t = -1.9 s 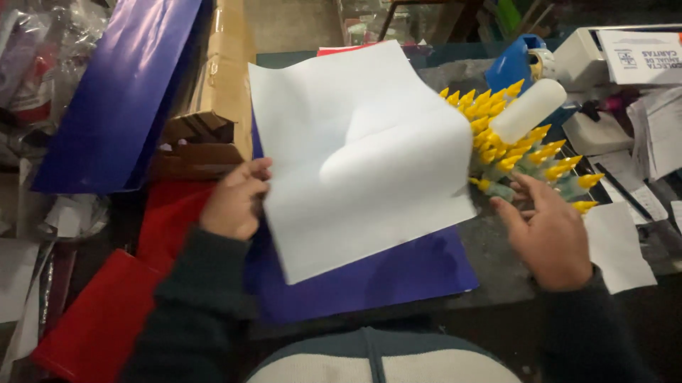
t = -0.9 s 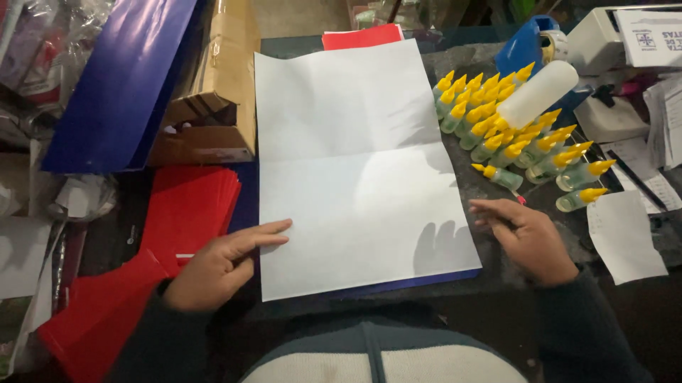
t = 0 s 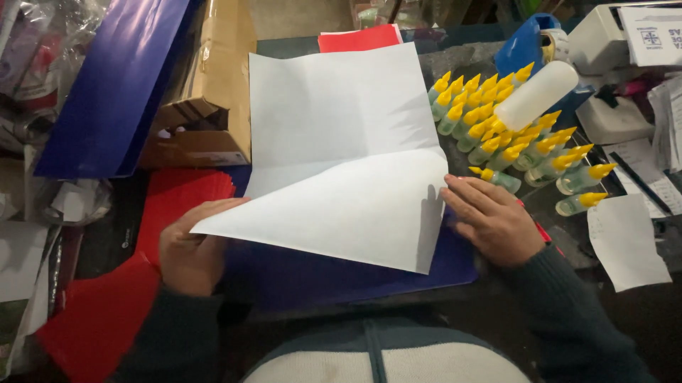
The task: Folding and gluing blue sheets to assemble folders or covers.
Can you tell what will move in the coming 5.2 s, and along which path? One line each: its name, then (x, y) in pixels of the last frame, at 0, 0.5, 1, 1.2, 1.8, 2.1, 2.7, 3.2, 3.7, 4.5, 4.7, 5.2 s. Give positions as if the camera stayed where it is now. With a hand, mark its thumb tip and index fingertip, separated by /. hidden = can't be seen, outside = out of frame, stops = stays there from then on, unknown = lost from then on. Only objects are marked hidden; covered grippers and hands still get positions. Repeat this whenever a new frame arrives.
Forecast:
left hand: (237, 216)/(242, 203) (236, 235)/(244, 220) (268, 242)/(255, 243) (270, 233)/(254, 246) (268, 231)/(253, 242) (271, 230)/(252, 237) (396, 244)/(386, 202) (397, 253)/(386, 201) (397, 257)/(383, 203) (396, 263)/(383, 202) (398, 266)/(384, 202) (389, 259)/(389, 201)
right hand: (458, 224)/(444, 192) (481, 216)/(467, 207) (468, 214)/(468, 213) (456, 211)/(461, 212) (450, 209)/(460, 212) (448, 208)/(458, 212) (448, 209)/(458, 211) (446, 208)/(457, 210) (448, 212)/(459, 216) (448, 211)/(459, 214) (449, 203)/(463, 201) (355, 249)/(368, 189)

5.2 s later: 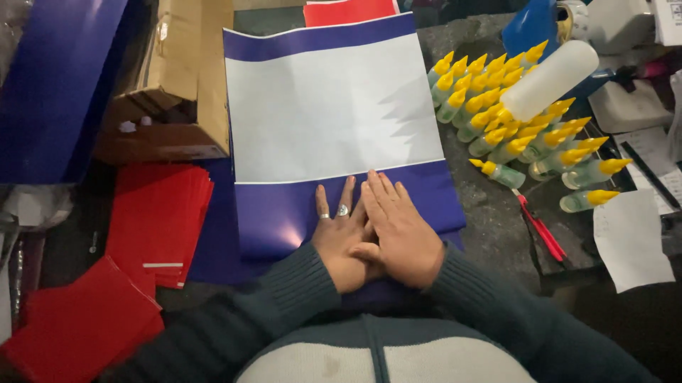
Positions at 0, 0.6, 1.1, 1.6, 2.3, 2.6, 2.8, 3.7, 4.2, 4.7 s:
blue paper sheet with white back: (337, 154) (336, 160) (337, 160) (316, 152) stops
large white glue bottle with yellow nozzle: (549, 81) (549, 81) (549, 81) (545, 75) (537, 65) (473, 121) (473, 121) (445, 122) (414, 125) (373, 131)
left hand: (388, 261)/(388, 197) (347, 256)/(312, 193) (316, 249)/(268, 194) (328, 260)/(333, 214) (356, 282)/(360, 231) (355, 283)/(359, 233) stops
right hand: (350, 251)/(365, 185) (395, 248)/(427, 187) (422, 258)/(466, 199) (561, 73)/(643, 46) (533, 65)/(558, 47) (459, 129)/(494, 107) (455, 127)/(489, 112) (428, 128)/(455, 105) (395, 131)/(421, 111) (353, 138)/(370, 115)

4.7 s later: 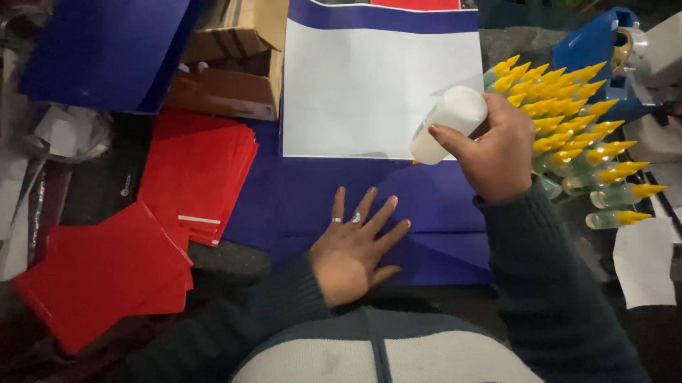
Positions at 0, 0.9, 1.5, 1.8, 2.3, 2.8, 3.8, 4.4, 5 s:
large white glue bottle with yellow nozzle: (448, 124) (364, 119) (308, 118) (287, 117) (281, 118) (307, 118) (336, 119) (393, 121) (440, 124)
right hand: (434, 127)/(455, 108) (348, 125)/(373, 107) (292, 128)/(316, 103) (272, 126)/(291, 101) (267, 129)/(285, 104) (293, 126)/(313, 102) (321, 125)/(343, 104) (377, 124)/(399, 108) (424, 125)/(449, 109)

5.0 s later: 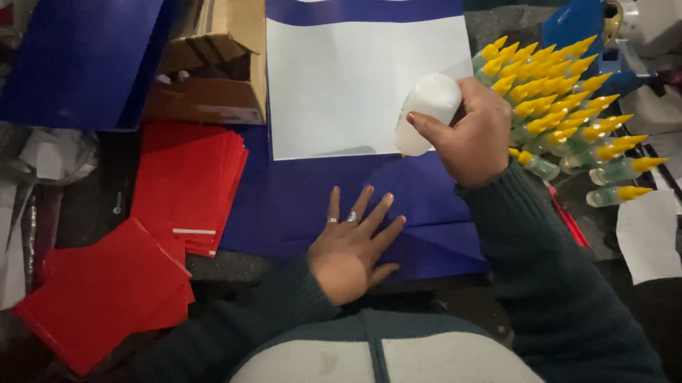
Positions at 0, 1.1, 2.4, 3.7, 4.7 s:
blue paper sheet with white back: (371, 130) (371, 130) (371, 130) (371, 130) (380, 145)
large white glue bottle with yellow nozzle: (427, 114) (508, 111) (477, 111) (630, 81) (609, 97)
left hand: (395, 269)/(400, 219) (391, 272)/(397, 220) (391, 270)/(396, 219) (382, 264)/(393, 206) (384, 71)/(347, 25)
right hand: (412, 115)/(435, 97) (494, 110)/(526, 103) (465, 111)/(492, 99) (625, 81)/(657, 70) (600, 101)/outside

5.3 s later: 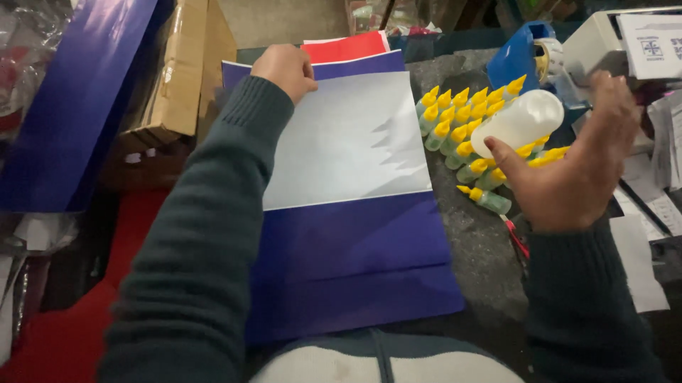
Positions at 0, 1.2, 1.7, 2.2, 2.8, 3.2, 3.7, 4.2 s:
blue paper sheet with white back: (332, 183) (335, 210) stops
left hand: (314, 85)/(302, 81) (312, 208)/(310, 214) (317, 214)/(314, 218) (312, 213)/(310, 219) (311, 210)/(309, 218) (308, 213)/(308, 220) stops
right hand: (499, 140)/(597, 83) (446, 195)/(447, 196) (437, 180)/(440, 189) (433, 185)/(439, 192) (431, 186)/(436, 193) (429, 188)/(434, 194) (426, 189)/(433, 194) (424, 191)/(430, 189)

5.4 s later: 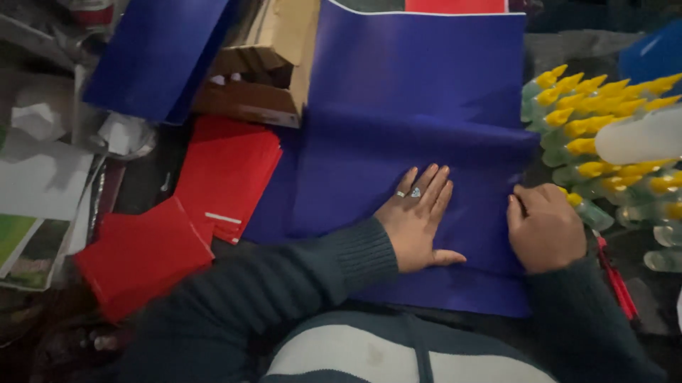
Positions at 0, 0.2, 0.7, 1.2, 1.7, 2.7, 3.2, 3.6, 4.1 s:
left hand: (459, 261)/(445, 181) (442, 255)/(417, 172) (387, 226)/(338, 154) (379, 223)/(323, 155) (362, 211)/(329, 153) (499, 258)/(482, 186) (368, 213)/(319, 149) (378, 213)/(326, 151) (357, 192)/(334, 144)
right hand: (511, 198)/(516, 189) (511, 199)/(517, 191) (515, 198)/(522, 195) (527, 189)/(530, 173) (353, 236)/(374, 173) (482, 234)/(522, 189) (482, 238)/(526, 191) (483, 235)/(535, 189) (588, 236)/(590, 217)

